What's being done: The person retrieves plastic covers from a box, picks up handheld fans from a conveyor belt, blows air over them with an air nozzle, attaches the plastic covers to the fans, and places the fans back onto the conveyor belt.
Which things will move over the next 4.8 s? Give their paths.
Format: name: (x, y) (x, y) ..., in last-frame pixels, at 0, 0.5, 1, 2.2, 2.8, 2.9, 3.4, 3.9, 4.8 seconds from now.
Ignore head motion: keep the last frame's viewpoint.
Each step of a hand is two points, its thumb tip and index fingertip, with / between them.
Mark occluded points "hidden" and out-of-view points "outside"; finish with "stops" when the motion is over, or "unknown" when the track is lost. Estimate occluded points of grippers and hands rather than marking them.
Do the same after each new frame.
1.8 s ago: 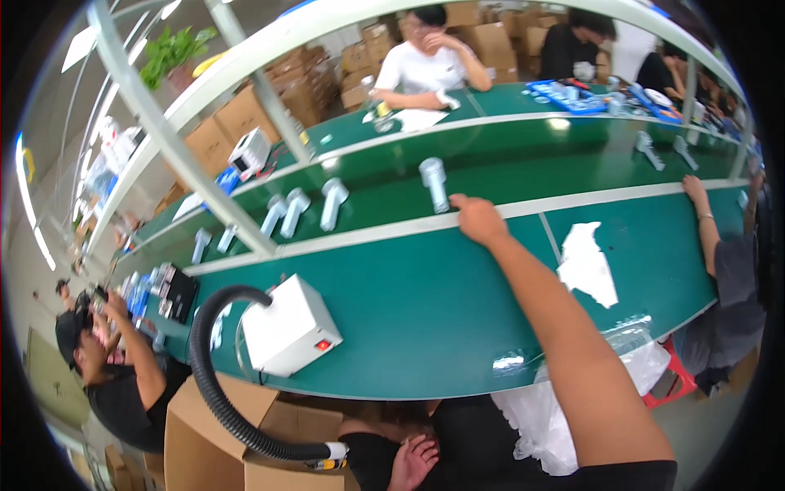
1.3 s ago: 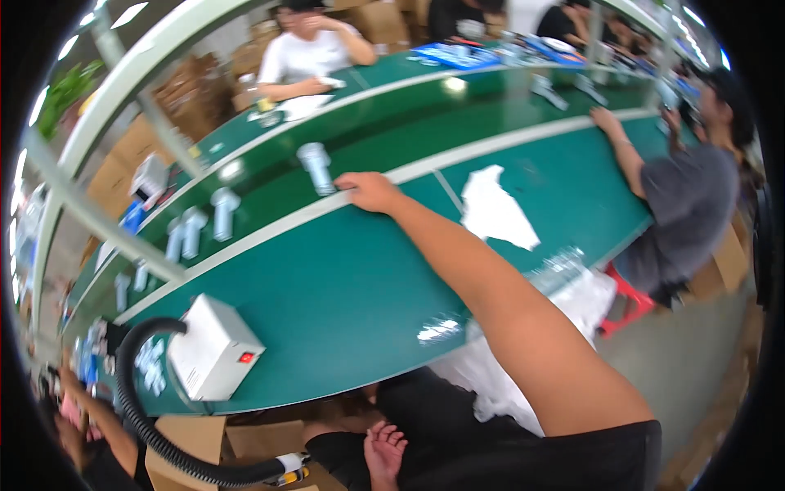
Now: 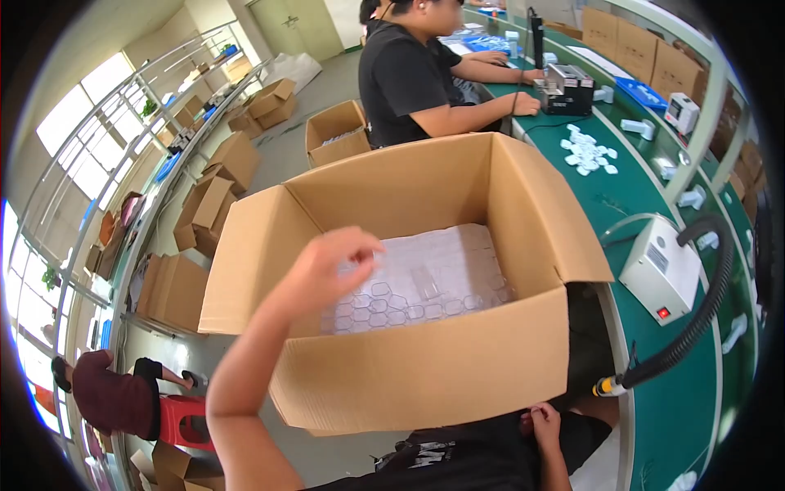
clear plastic film: hidden (325, 306) (322, 302) (314, 299) (311, 264) (305, 261) (313, 294) (315, 293) (308, 266)
left hand: (371, 270)/(380, 260) (335, 286)/(335, 282) (324, 286)/(324, 285) (317, 279)/(318, 278) (312, 239)/(304, 236) (308, 225)/(300, 224) (323, 271)/(322, 266) (321, 264)/(319, 263) (311, 231)/(308, 231)

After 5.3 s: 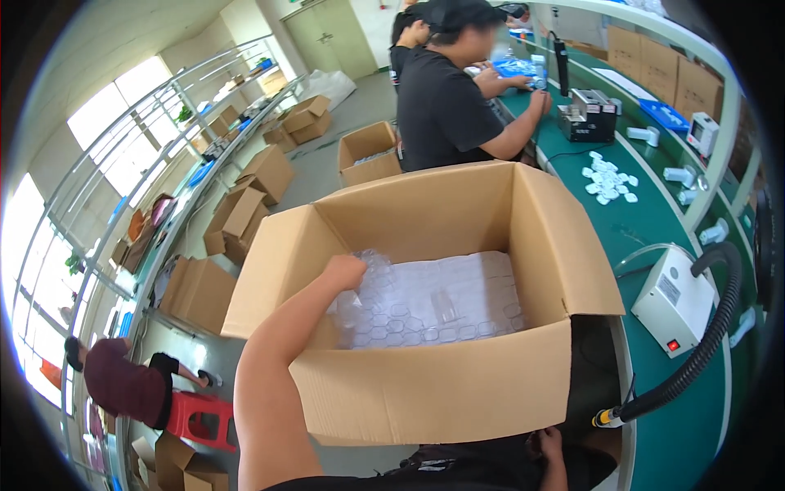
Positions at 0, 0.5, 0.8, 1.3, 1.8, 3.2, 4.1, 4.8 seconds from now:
clear plastic film: (347, 306) hidden hidden hidden (334, 288) (326, 289) (343, 309) (341, 298)
left hand: (352, 279)/(353, 278) (618, 324)/(616, 330) (640, 425)/(633, 433) (636, 321)/(637, 335) (332, 266)/(332, 266) (325, 256)/(325, 255) (340, 284)/(343, 282) (343, 271)/(344, 267)
right hand: (539, 426)/(535, 429) (530, 418)/(529, 417) (578, 468)/(583, 468) (573, 445)/(578, 441) (581, 431)/(582, 425) (579, 411)/(579, 405) stops

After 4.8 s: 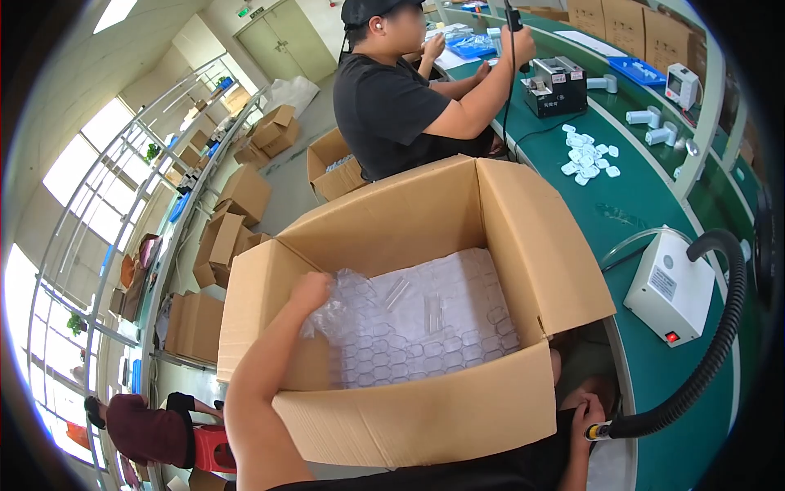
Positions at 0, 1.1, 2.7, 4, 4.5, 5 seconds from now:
clear plastic film: (326, 319) (347, 302) (347, 309) (318, 295) (326, 333) (333, 326)
left hand: (323, 292)/(323, 287) (343, 279)/(344, 277) (345, 282)/(343, 281) (307, 260)/(305, 258) (331, 308)/(332, 299) (331, 301)/(328, 297)

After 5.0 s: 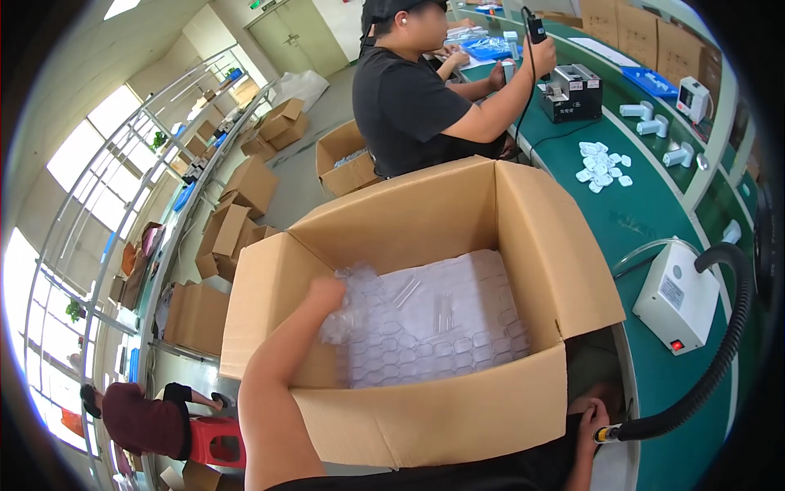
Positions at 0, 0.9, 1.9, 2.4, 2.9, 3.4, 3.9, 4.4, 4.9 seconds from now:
clear plastic film: (339, 324) (350, 314) (348, 310) (339, 294) (342, 347) outside outside outside outside
left hand: (338, 299)/(335, 294) (339, 285)/(339, 285) (340, 283)/(341, 282) (331, 260)/(330, 261) (336, 313)/(333, 313) outside (617, 478)/(618, 478) (614, 476)/(627, 469) outside/(595, 488)
right hand: (593, 407)/(592, 401) (593, 408)/(593, 402) (593, 408)/(592, 402) (593, 407)/(593, 402) (578, 427)/(581, 419) outside/(575, 473) (570, 485)/(584, 462) outside/(581, 490) outside

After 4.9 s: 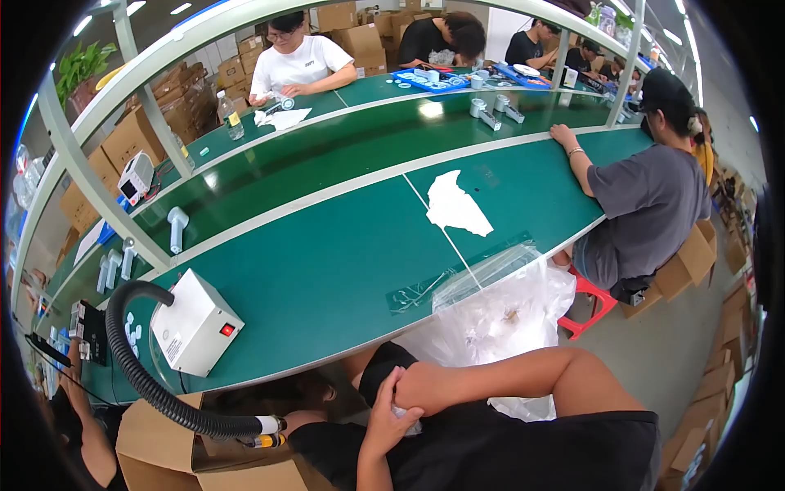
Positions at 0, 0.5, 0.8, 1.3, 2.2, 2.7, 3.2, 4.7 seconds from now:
clear plastic film: (408, 420) (408, 413) (365, 403) (354, 384) (417, 414) (379, 392) (425, 418) (429, 425)
left hand: (422, 410)/(399, 371) (413, 403)/(412, 395) (361, 399)/(368, 389) (346, 405)/(347, 394) (402, 420)/(399, 409) (384, 424)/(380, 418) (412, 428)/(409, 420) (398, 425)/(390, 416)
right hand: (418, 404)/(416, 399) (411, 393)/(413, 387) (385, 393)/(378, 384) (399, 367)/(389, 350) (390, 407)/(387, 402) (402, 428)/(408, 419) (411, 427)/(410, 419) (394, 414)/(404, 409)

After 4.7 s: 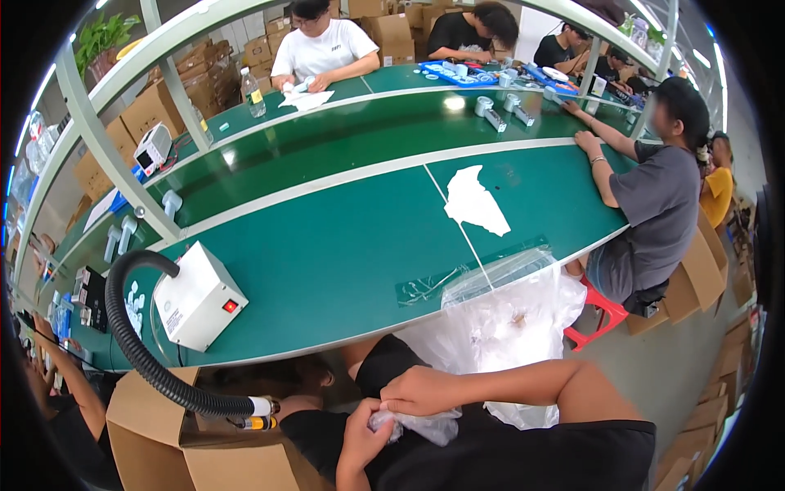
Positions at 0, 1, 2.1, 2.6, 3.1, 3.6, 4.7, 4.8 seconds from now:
clear plastic film: (422, 423) (379, 381) (404, 419) (374, 381) (366, 389) (391, 427) hidden hidden
left hand: (390, 420)/(383, 411) (364, 404)/(361, 399) (366, 408)/(361, 409) (357, 397)/(351, 394) (362, 400)/(354, 402) (371, 414)/(367, 411) (385, 412)/(387, 400) (384, 410)/(387, 399)
right hand: (388, 410)/(399, 405) (382, 418)/(392, 412) (377, 405)/(372, 412) (369, 402)/(369, 410) (376, 409)/(375, 402) (379, 402)/(382, 411) (516, 339)/(517, 325) (511, 337)/(509, 326)

